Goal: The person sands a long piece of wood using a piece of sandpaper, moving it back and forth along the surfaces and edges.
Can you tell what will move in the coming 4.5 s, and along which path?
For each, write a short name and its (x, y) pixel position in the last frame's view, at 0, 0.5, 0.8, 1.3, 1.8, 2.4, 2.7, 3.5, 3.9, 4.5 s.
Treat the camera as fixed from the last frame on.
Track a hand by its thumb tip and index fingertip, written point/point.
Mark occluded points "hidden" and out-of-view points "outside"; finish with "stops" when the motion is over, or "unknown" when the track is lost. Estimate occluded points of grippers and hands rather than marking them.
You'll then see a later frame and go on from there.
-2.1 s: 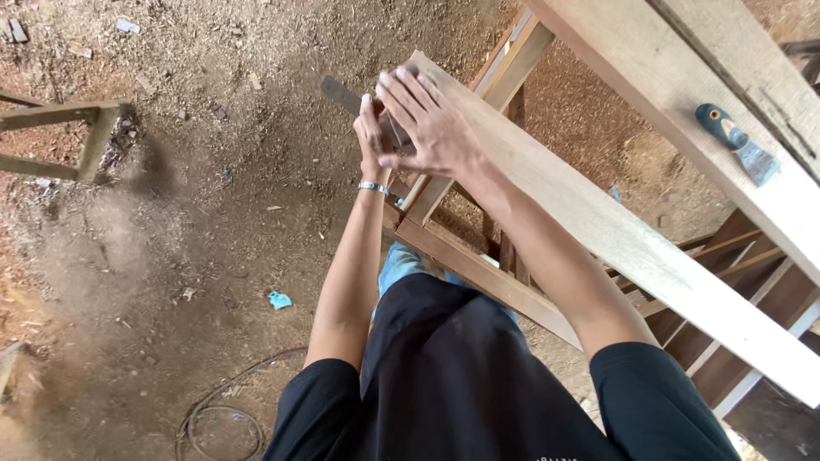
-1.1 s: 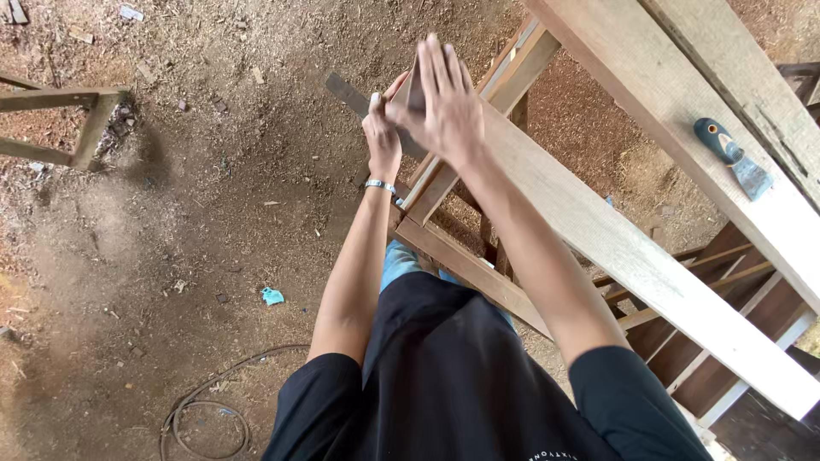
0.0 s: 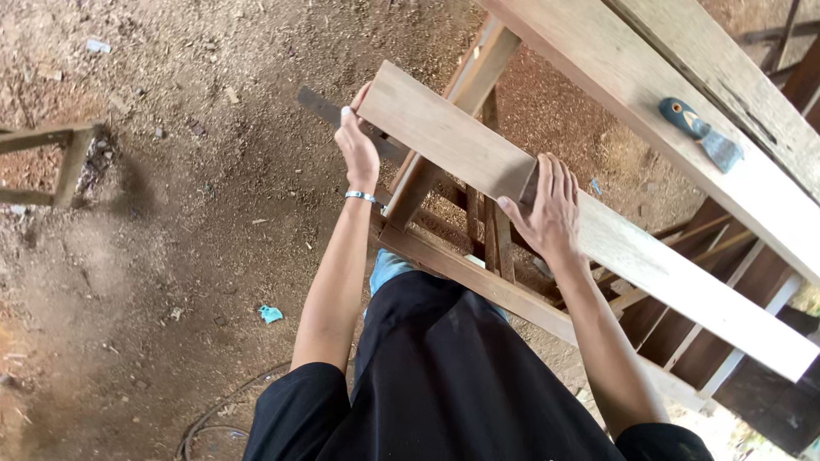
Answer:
piece of brown sandpaper: (541, 188) (396, 92) (383, 95) (454, 154) (464, 147) (523, 202) (550, 205) (573, 232) (601, 244) (611, 256)
left hand: (344, 108)/(364, 85) (331, 110)/(360, 86) (333, 105)/(350, 99) (313, 100)/(333, 109) (328, 80)/(352, 71) (458, 108)/(464, 69) (493, 178)/(510, 115) (529, 197)/(540, 134) (531, 198)/(534, 144) (550, 221)/(552, 153)
right hand: (500, 197)/(544, 152) (349, 149)/(372, 65) (355, 149)/(349, 84) (413, 179)/(446, 125) (420, 169)/(462, 118) (499, 213)/(538, 186) (519, 208)/(566, 188) (543, 223)/(587, 216) (571, 238)/(613, 224) (582, 256)/(622, 238)

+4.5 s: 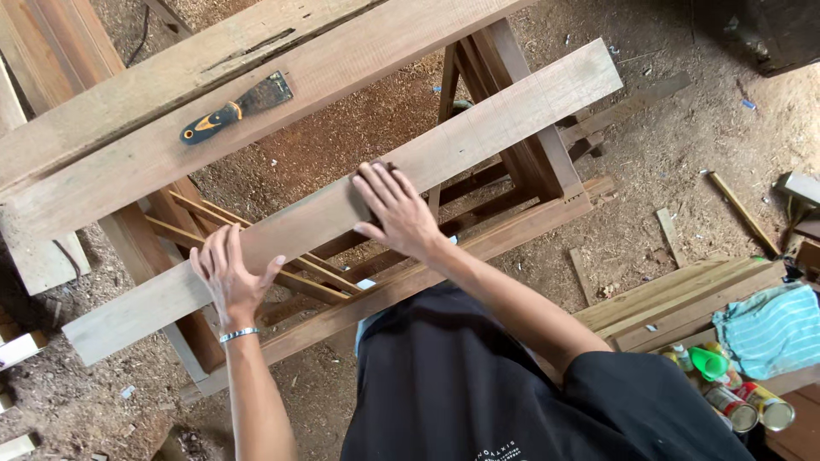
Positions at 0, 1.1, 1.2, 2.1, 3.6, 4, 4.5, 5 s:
piece of brown sandpaper: (379, 190) (427, 171) (441, 164) (436, 164) (435, 158) (474, 140) (510, 103) (563, 81)
left hand: (283, 257)/(236, 223) (374, 222)/(329, 174) (375, 223)/(328, 174) (370, 227)/(323, 178) (365, 224)/(320, 177) (347, 198)/(329, 174) (403, 143)/(389, 143) (439, 127)/(417, 108)
right hand: (354, 226)/(362, 172) (396, 193)/(420, 144) (400, 175)/(432, 129) (409, 177)/(436, 132) (400, 169)/(437, 131) (436, 143)/(477, 104) (474, 112)/(510, 71) (521, 96)/(551, 57)

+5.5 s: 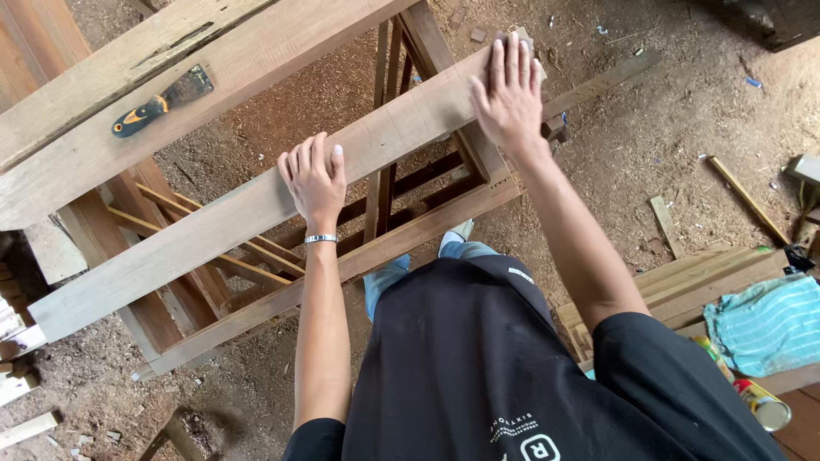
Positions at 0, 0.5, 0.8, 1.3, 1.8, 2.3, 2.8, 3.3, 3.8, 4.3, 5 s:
piece of brown sandpaper: (511, 67) (525, 67) (495, 87) (467, 118) (426, 146) (491, 111) (538, 78) (536, 92) (519, 99) (505, 140) (498, 164)
left hand: (337, 146)/(322, 132) (333, 143)/(321, 134) (331, 142)/(320, 132) (332, 142)/(322, 132) (335, 144)/(322, 133) (337, 143)/(323, 134) (329, 142)/(323, 134) (329, 143)/(324, 134) (332, 143)/(325, 135) (374, 167)/(319, 128) (381, 178)/(329, 128)
right hand: (471, 79)/(501, 39) (481, 77)/(522, 36) (466, 110)/(494, 61) (453, 149)/(459, 97) (442, 162)/(417, 133) (497, 128)/(478, 87) (529, 95)/(540, 59) (522, 110)/(528, 68) (499, 115)/(505, 77) (527, 136)/(504, 122) (502, 166)/(500, 156)

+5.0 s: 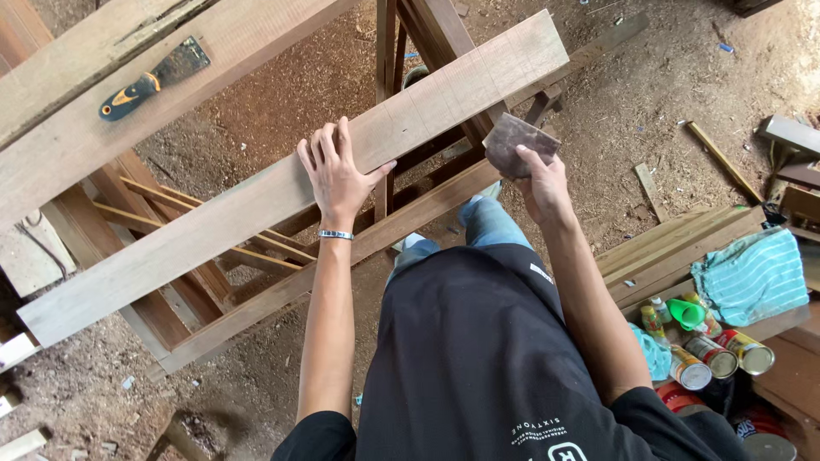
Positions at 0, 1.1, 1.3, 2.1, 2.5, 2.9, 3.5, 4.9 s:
piece of brown sandpaper: (518, 145) (531, 79) (530, 81) (534, 99) (544, 98) (528, 107) (477, 128) (513, 84)
left hand: (397, 167)/(341, 117) (411, 178)/(381, 160) (395, 179)/(363, 163) (404, 180)/(391, 165) (401, 183)/(389, 166) (400, 184)/(389, 166) (397, 187)/(388, 170) (392, 187)/(384, 169)
right hand: (523, 147)/(518, 136) (514, 129)/(524, 77) (513, 113)/(518, 79) (533, 126)/(519, 109) (537, 128)/(520, 110) (526, 141)/(511, 113) (476, 162)/(463, 125) (499, 119)/(492, 80)

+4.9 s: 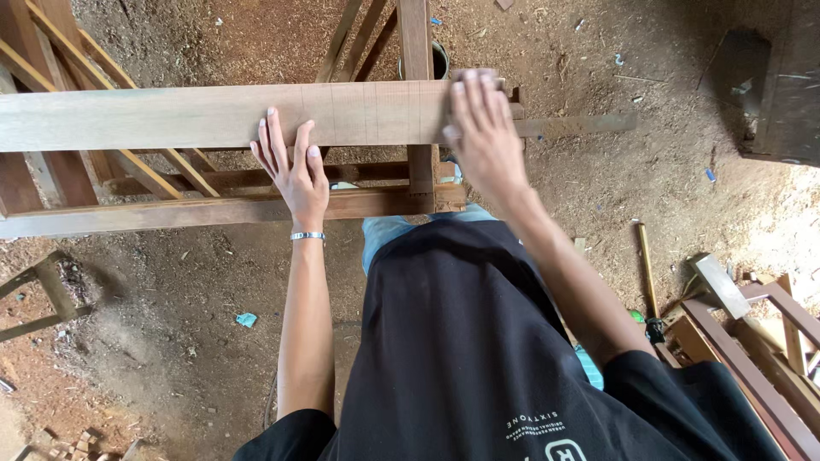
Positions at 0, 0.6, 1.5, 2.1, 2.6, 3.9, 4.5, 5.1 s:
piece of brown sandpaper: (474, 100) (419, 120) (487, 88) (501, 96) (500, 97) (505, 102) (501, 89) (500, 119)
left hand: (309, 144)/(310, 121) (310, 144)/(309, 121) (305, 148)/(306, 125) (304, 147)/(304, 124) (300, 143)/(300, 120) (440, 153)/(408, 70) (434, 145)/(403, 64) (431, 143)/(404, 64)
right hand: (446, 129)/(456, 84) (409, 152)/(405, 111) (462, 113)/(474, 71) (501, 102)/(504, 76) (504, 102)/(497, 81) (507, 97)/(501, 72) (502, 92)/(501, 71) (505, 119)/(502, 94)

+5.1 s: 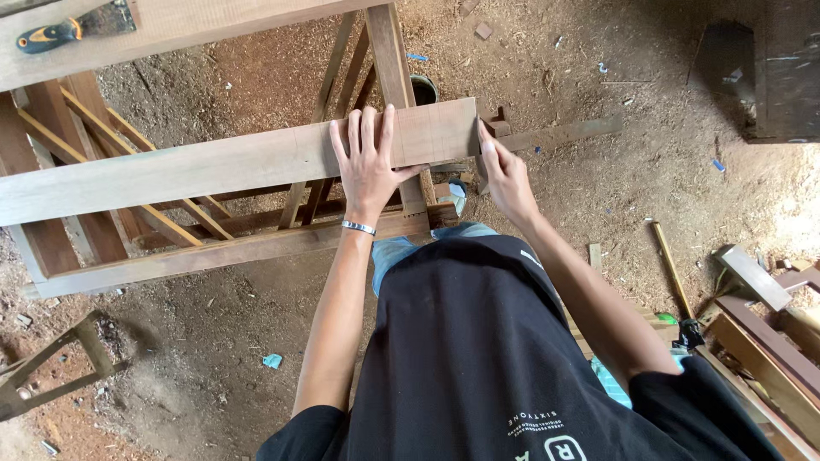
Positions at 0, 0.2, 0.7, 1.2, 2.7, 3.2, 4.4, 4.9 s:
piece of brown sandpaper: (482, 143) (480, 128) (478, 122) (480, 122) (478, 117) (478, 147) (476, 169) (478, 172)
right hand: (485, 143)/(481, 121) (482, 126)/(479, 105) (481, 120)/(481, 93) (482, 122)/(478, 102) (478, 115)/(476, 100) (484, 136)/(476, 128) (477, 163)/(475, 142) (486, 162)/(482, 144)

